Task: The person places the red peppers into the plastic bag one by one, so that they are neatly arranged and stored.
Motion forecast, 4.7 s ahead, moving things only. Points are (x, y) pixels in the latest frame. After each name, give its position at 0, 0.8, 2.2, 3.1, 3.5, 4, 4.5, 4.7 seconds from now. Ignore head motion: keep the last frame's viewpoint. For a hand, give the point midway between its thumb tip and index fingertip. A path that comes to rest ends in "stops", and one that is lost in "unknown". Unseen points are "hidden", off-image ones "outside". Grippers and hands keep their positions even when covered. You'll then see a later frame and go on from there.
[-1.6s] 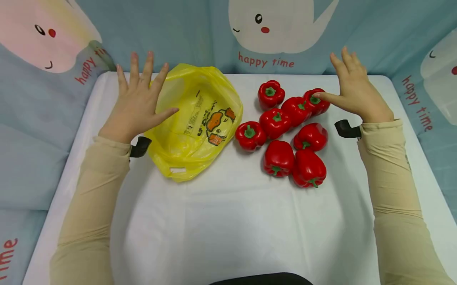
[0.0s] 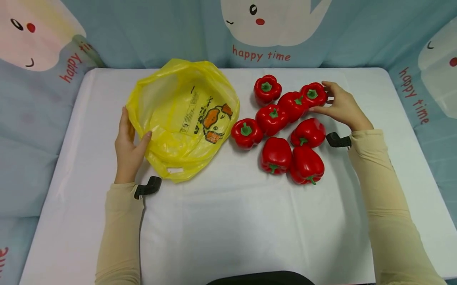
red bell pepper: (313, 95) (315, 95) (322, 77) (291, 87) (265, 95) (217, 113) (190, 119) (180, 119)
right hand: (314, 93) (314, 93) (329, 73) (297, 85) (270, 93) (221, 111) (191, 118) (179, 118)

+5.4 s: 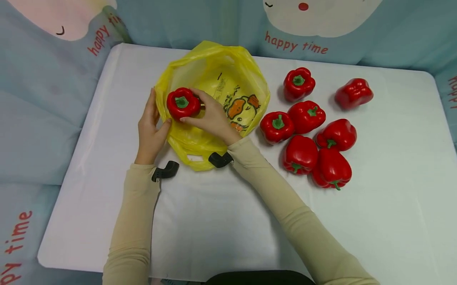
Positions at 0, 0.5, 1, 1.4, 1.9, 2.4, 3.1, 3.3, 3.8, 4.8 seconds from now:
left hand: (155, 102) (155, 103) (160, 104) (162, 103) (165, 107) stops
right hand: (179, 102) (178, 109) (178, 109) (191, 111) (233, 114) (299, 101) (391, 88) (391, 89) (390, 89) (367, 90)

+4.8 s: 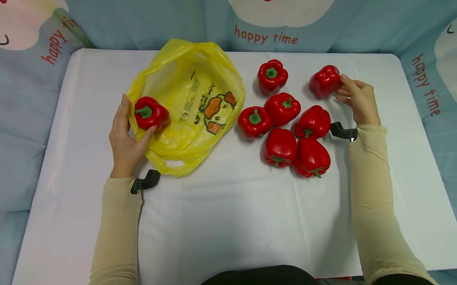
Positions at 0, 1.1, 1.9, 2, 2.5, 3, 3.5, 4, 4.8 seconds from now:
red bell pepper: (326, 82) (318, 88) (318, 91) (319, 91) (319, 91) (326, 86) (342, 76) (337, 77) (271, 91)
right hand: (337, 76) (323, 89) (322, 86) (322, 85) (321, 88) (329, 82) (349, 72) (345, 75) (276, 88)

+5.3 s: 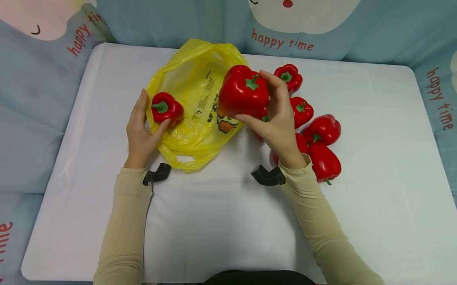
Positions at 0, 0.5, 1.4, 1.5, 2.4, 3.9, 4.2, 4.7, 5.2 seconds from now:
red bell pepper: (244, 93) (213, 92) (194, 86) (194, 86) (184, 87) stops
right hand: (246, 91) (214, 90) (191, 85) (191, 85) (185, 88) (197, 95) (200, 96) (235, 92) (300, 90)

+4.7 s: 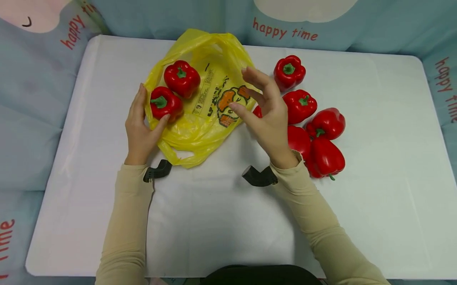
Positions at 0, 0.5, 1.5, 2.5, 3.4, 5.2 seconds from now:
red bell pepper: (326, 124) (326, 124) (326, 124) (327, 121) (337, 116) (353, 108)
right hand: (236, 86) (304, 83) (350, 118) (338, 120) (344, 114) (359, 109)

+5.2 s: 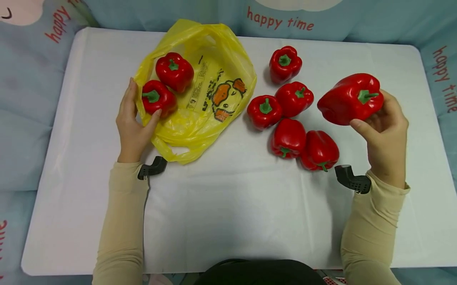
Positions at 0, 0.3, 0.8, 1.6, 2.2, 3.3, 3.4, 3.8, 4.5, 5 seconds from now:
red bell pepper: (350, 100) (333, 98) (289, 101) (240, 110) (215, 110) (177, 117) (177, 118) (173, 122) stops
right hand: (356, 101) (339, 101) (295, 103) (242, 111) (216, 112) (176, 118) (175, 119) (173, 125) (178, 122) (196, 122)

